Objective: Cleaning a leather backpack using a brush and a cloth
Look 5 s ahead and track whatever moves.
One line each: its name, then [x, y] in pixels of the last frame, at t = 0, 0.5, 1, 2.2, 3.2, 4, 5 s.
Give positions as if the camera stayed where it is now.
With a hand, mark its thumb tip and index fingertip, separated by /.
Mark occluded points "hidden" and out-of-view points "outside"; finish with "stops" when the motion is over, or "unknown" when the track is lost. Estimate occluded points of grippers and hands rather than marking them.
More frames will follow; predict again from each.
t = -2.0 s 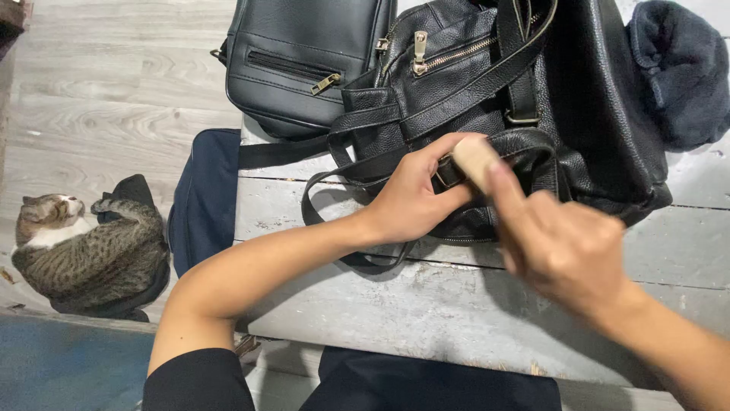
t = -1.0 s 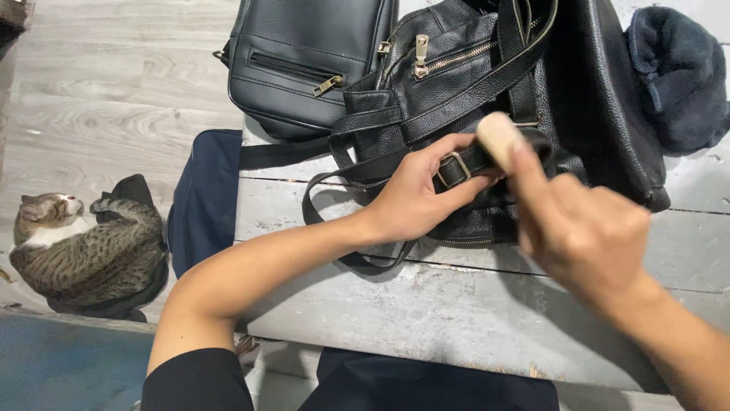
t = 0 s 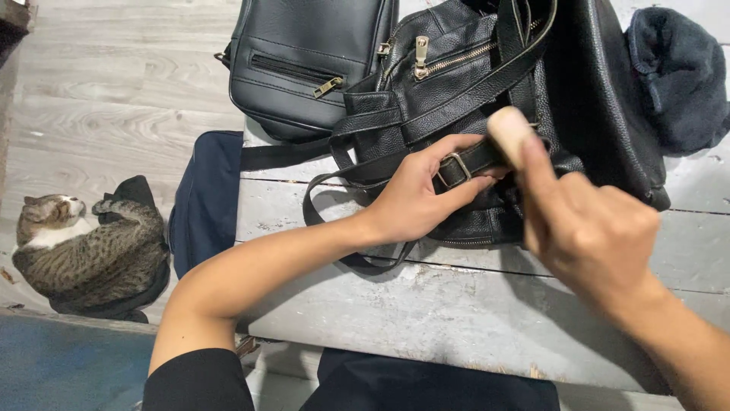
wooden brush: [527, 166] [494, 191] [523, 166] [485, 202] [491, 196] [531, 161] [532, 159]
right hand: [530, 175]/[530, 137] [501, 225]/[494, 174] [531, 180]/[525, 140] [508, 216]/[479, 180] [505, 205]/[488, 173] [532, 172]/[534, 133] [531, 171]/[534, 131]

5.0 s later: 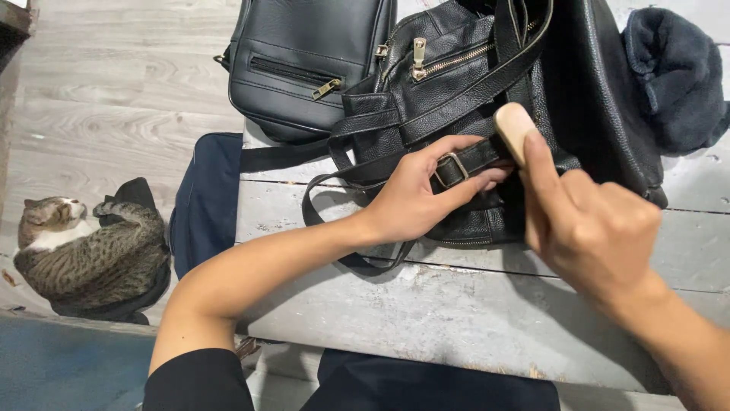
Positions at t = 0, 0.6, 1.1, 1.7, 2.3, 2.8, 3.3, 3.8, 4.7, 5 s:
wooden brush: [529, 160] [529, 161] [487, 201] [519, 170] [529, 165] [491, 195] [526, 163] [497, 190] [530, 159] [525, 160]
left hand: [489, 180]/[494, 148] [486, 180]/[488, 142] [477, 190]/[487, 142] [485, 184]/[486, 147] [487, 184]/[488, 144] [474, 186]/[485, 143] [485, 182]/[487, 144] [473, 186]/[483, 144] [489, 183]/[492, 146] [488, 181]/[487, 145]
right hand: [529, 171]/[530, 131] [539, 174]/[534, 132] [510, 225]/[484, 182] [532, 194]/[522, 148] [531, 174]/[529, 135] [510, 208]/[487, 171] [533, 172]/[530, 134] [507, 210]/[491, 165] [533, 176]/[530, 132] [526, 174]/[525, 133]

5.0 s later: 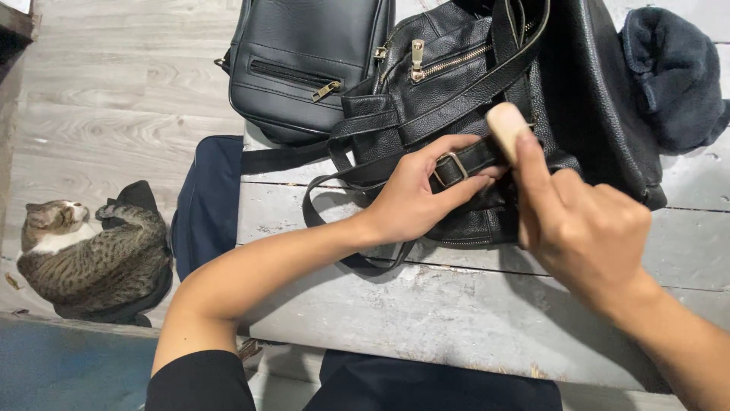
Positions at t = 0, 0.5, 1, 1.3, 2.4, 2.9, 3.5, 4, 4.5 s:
wooden brush: [522, 160] [486, 196] [518, 165] [490, 193] [522, 163] [488, 198] [493, 194] [516, 171] [498, 190]
right hand: [524, 174]/[522, 133] [509, 207]/[481, 172] [537, 178]/[521, 135] [509, 199]/[494, 164] [528, 176]/[522, 135] [508, 215]/[484, 175] [506, 214]/[490, 172] [524, 182]/[515, 142] [510, 214]/[497, 168]

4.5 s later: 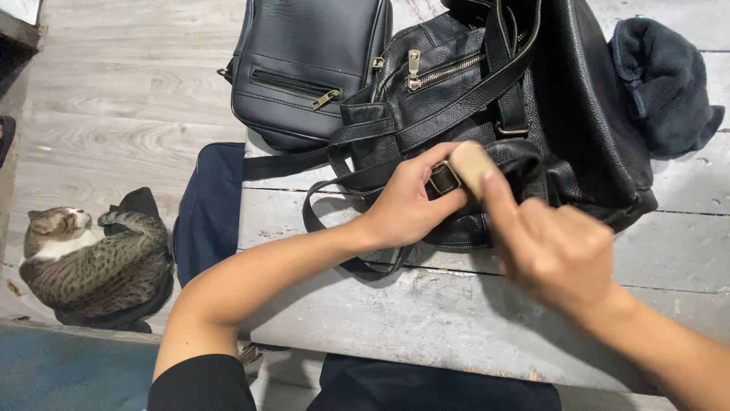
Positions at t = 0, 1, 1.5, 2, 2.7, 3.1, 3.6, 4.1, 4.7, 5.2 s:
wooden brush: [490, 194] [496, 191] [518, 171] [493, 193] [493, 194] [497, 192] [489, 242] [447, 282] [457, 269] [457, 269]
dark blue cloth: [664, 87] [664, 87] [664, 87] [664, 87] [664, 87] [664, 87] [664, 87] [664, 87] [664, 87] [660, 71]
left hand: [467, 191]/[478, 151] [468, 189]/[479, 153] [480, 188]/[482, 154] [469, 189]/[479, 153] [472, 189]/[477, 153] [472, 189]/[479, 149] [484, 186]/[488, 143] [478, 168]/[491, 152] [473, 172]/[490, 144] [473, 175]/[492, 155]
right hand: [503, 217]/[489, 173] [510, 210]/[493, 170] [523, 187]/[518, 144] [508, 213]/[489, 172] [507, 209]/[489, 171] [509, 203]/[493, 167] [508, 265]/[488, 222] [455, 281]/[463, 274] [525, 281]/[520, 230] [639, 81]/[688, 32]

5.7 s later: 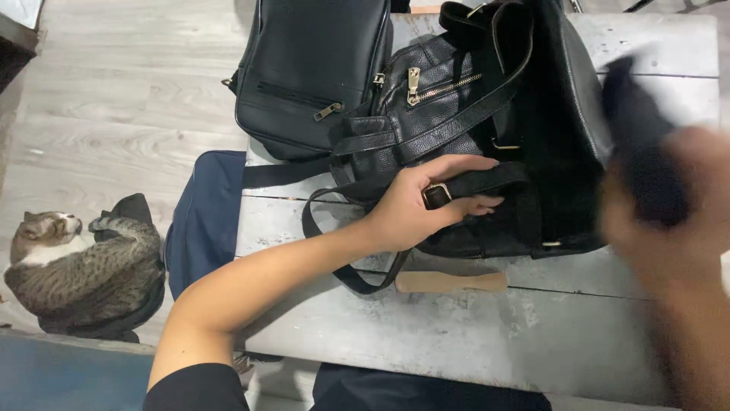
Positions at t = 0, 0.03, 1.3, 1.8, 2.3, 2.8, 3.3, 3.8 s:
dark blue cloth: [642, 143] [588, 159] [491, 195] [498, 189] [503, 185] [501, 189] [507, 177] [515, 182]
left hand: [476, 201]/[492, 167] [475, 202]/[493, 167] [462, 209]/[485, 156] [462, 208]/[486, 155] [468, 206]/[485, 156] stops
right hand: [582, 199]/[601, 181] [582, 199]/[601, 181] [480, 224]/[461, 209] [492, 219]/[470, 205] [499, 214]/[477, 200] [489, 217]/[470, 206] [510, 209]/[485, 195] [505, 213]/[488, 202]

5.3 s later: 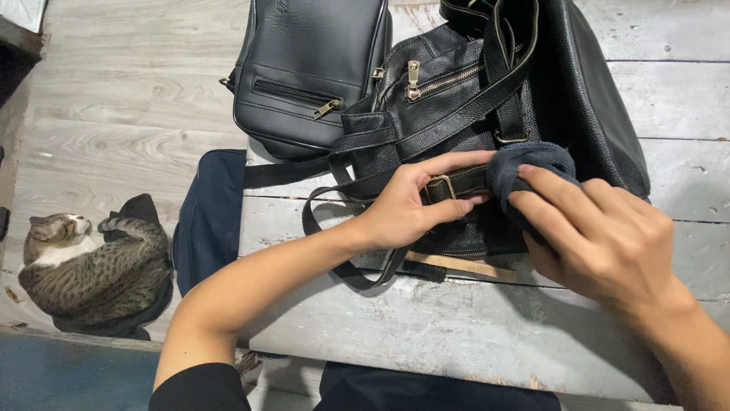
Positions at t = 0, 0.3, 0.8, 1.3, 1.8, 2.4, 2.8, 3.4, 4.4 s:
dark blue cloth: [532, 177] [631, 209] [637, 121] [650, 120] [657, 127] stops
left hand: [476, 205]/[491, 155] [480, 191]/[484, 178] [466, 200]/[487, 194] [466, 212]/[482, 214] [459, 199]/[486, 209] [463, 193]/[482, 213] [469, 190]/[479, 217] [474, 189]/[482, 221] [470, 187]/[484, 221]
right hand: [526, 215]/[518, 194] outside [645, 92]/[651, 89] [673, 80]/[657, 94] [468, 303]/[488, 276] [456, 286]/[472, 262] [465, 275]/[483, 269] [469, 277]/[491, 278] [469, 274]/[485, 275]

